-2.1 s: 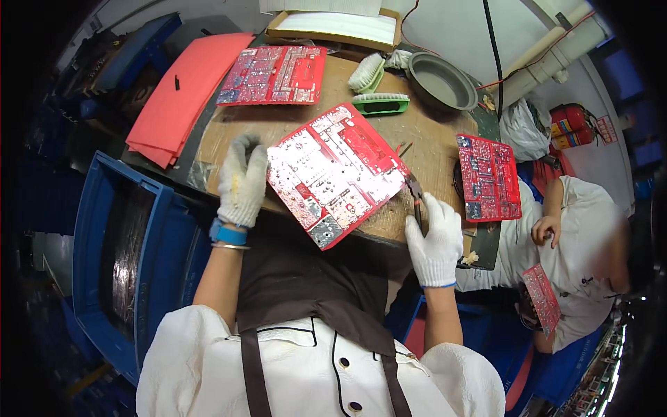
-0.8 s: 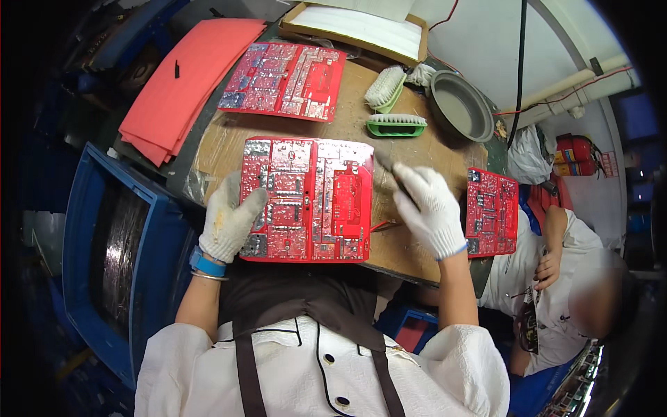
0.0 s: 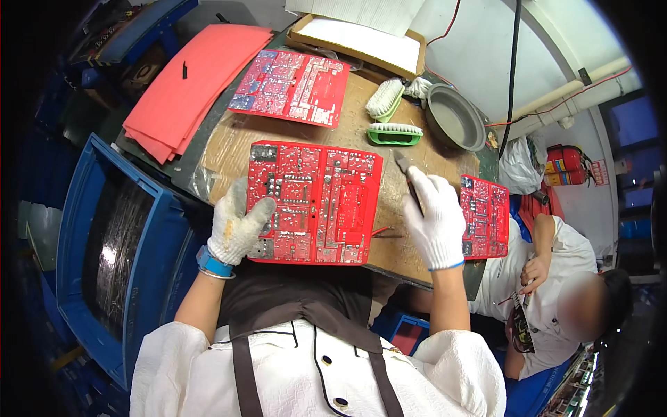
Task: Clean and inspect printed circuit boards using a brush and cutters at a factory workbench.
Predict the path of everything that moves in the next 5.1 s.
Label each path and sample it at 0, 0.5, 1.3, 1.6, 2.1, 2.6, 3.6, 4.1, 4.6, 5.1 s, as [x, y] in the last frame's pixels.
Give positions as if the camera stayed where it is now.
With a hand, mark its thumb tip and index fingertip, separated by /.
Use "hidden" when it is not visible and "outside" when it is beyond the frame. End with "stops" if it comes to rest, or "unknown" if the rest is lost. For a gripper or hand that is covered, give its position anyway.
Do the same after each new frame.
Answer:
black-handled cutters: [412, 185] [399, 196] [389, 183] [405, 186] [396, 190] [386, 195] stops
green scrub brush: [394, 134] [394, 134] [394, 134] [394, 134] [394, 134] [394, 134] [394, 130] [451, 121] [399, 143] [367, 132]
left hand: [273, 202]/[261, 181] [273, 204]/[262, 183] [271, 206]/[261, 190] [270, 208]/[260, 191] [269, 209]/[259, 192] [269, 209]/[260, 189] [257, 201]/[261, 198] [268, 202]/[272, 206] [272, 215]/[273, 199] [278, 210]/[283, 197]
right hand: [406, 199]/[409, 172] [391, 207]/[399, 179] [381, 211]/[391, 182] [399, 204]/[409, 176] [385, 164]/[378, 161] [367, 149]/[377, 161] [400, 137]/[398, 134] [450, 113]/[456, 103] [398, 151]/[397, 129] [361, 146]/[360, 131]

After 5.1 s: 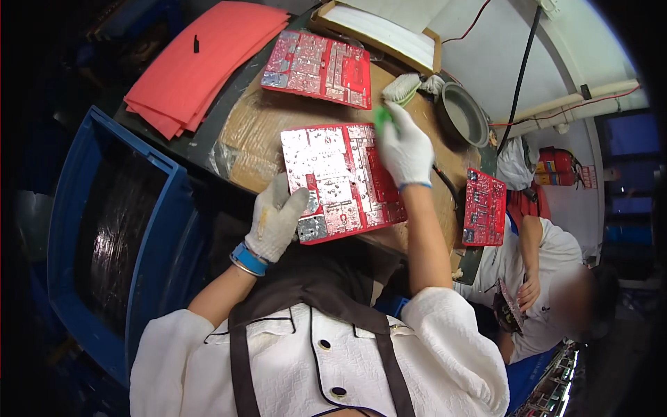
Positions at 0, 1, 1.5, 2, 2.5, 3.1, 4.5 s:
green scrub brush: [384, 123] [313, 150] [369, 137] [381, 167] [372, 186] [365, 203] [413, 135]
right hand: [380, 135]/[378, 121] [331, 139]/[330, 125] [342, 140]/[343, 126] [380, 176]/[379, 159] [377, 180]/[376, 163] [371, 194]/[369, 174] [411, 127]/[411, 117]

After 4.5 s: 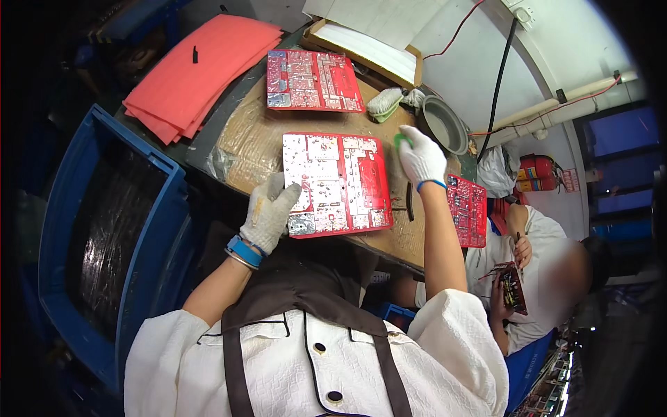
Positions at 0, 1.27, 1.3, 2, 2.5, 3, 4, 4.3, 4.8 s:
green scrub brush: [402, 144] [388, 141] [388, 141] [430, 125] [447, 124] [426, 120] [324, 194] [320, 169] [319, 193]
left hand: [297, 187]/[300, 181] [296, 190]/[299, 180] [296, 189]/[300, 180] [268, 185]/[297, 187] [289, 207]/[289, 199] [289, 198]/[301, 197] [305, 208]/[309, 209] [322, 250]/[305, 199] [328, 251]/[309, 208]
right hand: [400, 136]/[400, 127] [375, 137]/[385, 151] [377, 135]/[385, 150] [434, 119]/[441, 113] [425, 115]/[426, 113] [429, 123]/[432, 109] [331, 197]/[324, 171] [322, 189]/[314, 165] [325, 203]/[313, 178]

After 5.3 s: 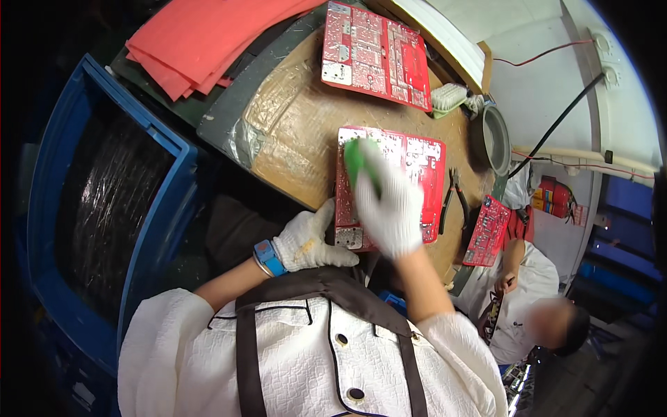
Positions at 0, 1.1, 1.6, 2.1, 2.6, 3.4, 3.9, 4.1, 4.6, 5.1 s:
red circuit board: [390, 190] [383, 193] [385, 191] [379, 187] [377, 185] [378, 187] [383, 191] [381, 189] [383, 190] [377, 184]
green scrub brush: [361, 165] [416, 247] [377, 244] [423, 240] [383, 235] [469, 174] [495, 154] [493, 176] [419, 243] [432, 229]
left hand: [354, 262]/[338, 199] [345, 217]/[339, 197] [348, 218]/[339, 198] [345, 218]/[334, 199] [330, 130]/[326, 139] [324, 137]/[321, 149] [331, 142]/[324, 157] [328, 139]/[323, 154] [331, 138]/[327, 149] [325, 135]/[322, 144]
right hand: [366, 171]/[362, 141] [405, 253]/[408, 234] [392, 257]/[390, 238] [412, 251]/[419, 234] [380, 246]/[389, 228] [516, 141]/[518, 145] [495, 133]/[499, 132] [493, 178]/[501, 166] [406, 256]/[415, 240] [416, 240]/[423, 223]

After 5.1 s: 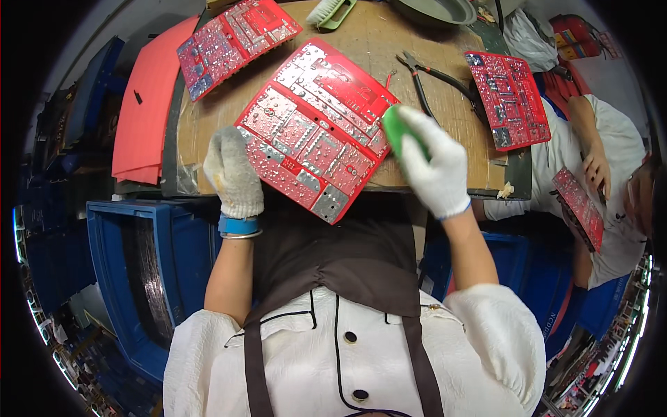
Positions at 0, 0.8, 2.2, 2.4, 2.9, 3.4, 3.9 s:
green scrub brush: [401, 130] [386, 168] [395, 151] [399, 147] [309, 200] [351, 103] [272, 173]
left hand: [224, 133]/[239, 139] [223, 134]/[239, 138] [230, 130]/[245, 134] [231, 128]/[247, 132] [231, 130]/[246, 134] [236, 119]/[250, 129] [231, 111]/[259, 117]
right hand: [391, 155]/[382, 131] [389, 193]/[365, 170] [399, 183]/[379, 173] [402, 181]/[381, 170] [339, 198]/[329, 172] [340, 132]/[325, 107] [297, 176]/[272, 154]

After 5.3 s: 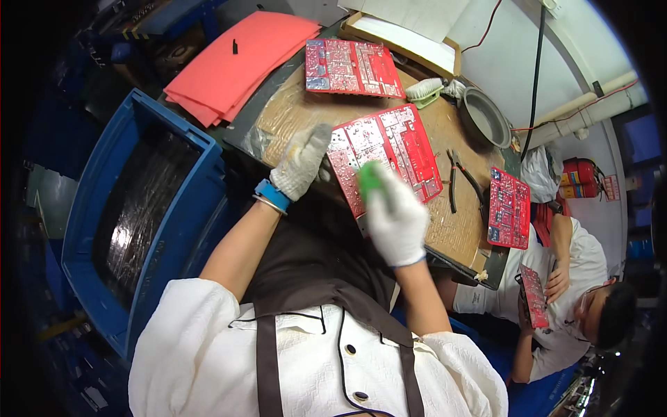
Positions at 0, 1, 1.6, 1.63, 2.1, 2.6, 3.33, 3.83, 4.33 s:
red circuit board: [384, 167] [377, 165] [380, 166] [381, 166] [380, 169] [378, 167] [381, 172] [376, 169] [400, 160]
green scrub brush: [371, 182] [434, 146] [388, 158] [407, 144] [484, 124] [474, 119] [383, 101] [434, 170] [362, 204]
left hand: [327, 127]/[334, 141] [330, 141]/[328, 135] [330, 143]/[327, 136] [330, 144]/[326, 137] [323, 150]/[322, 145] [331, 147]/[325, 144] [335, 144]/[333, 139] [333, 144]/[332, 140] [354, 139]/[360, 135]
right hand: [373, 186]/[375, 162] [434, 139]/[436, 130] [404, 156]/[406, 139] [408, 148]/[409, 132] [479, 111]/[482, 111] [475, 119]/[476, 109] [384, 101]/[383, 93] [440, 151]/[440, 142] [365, 206]/[360, 187]

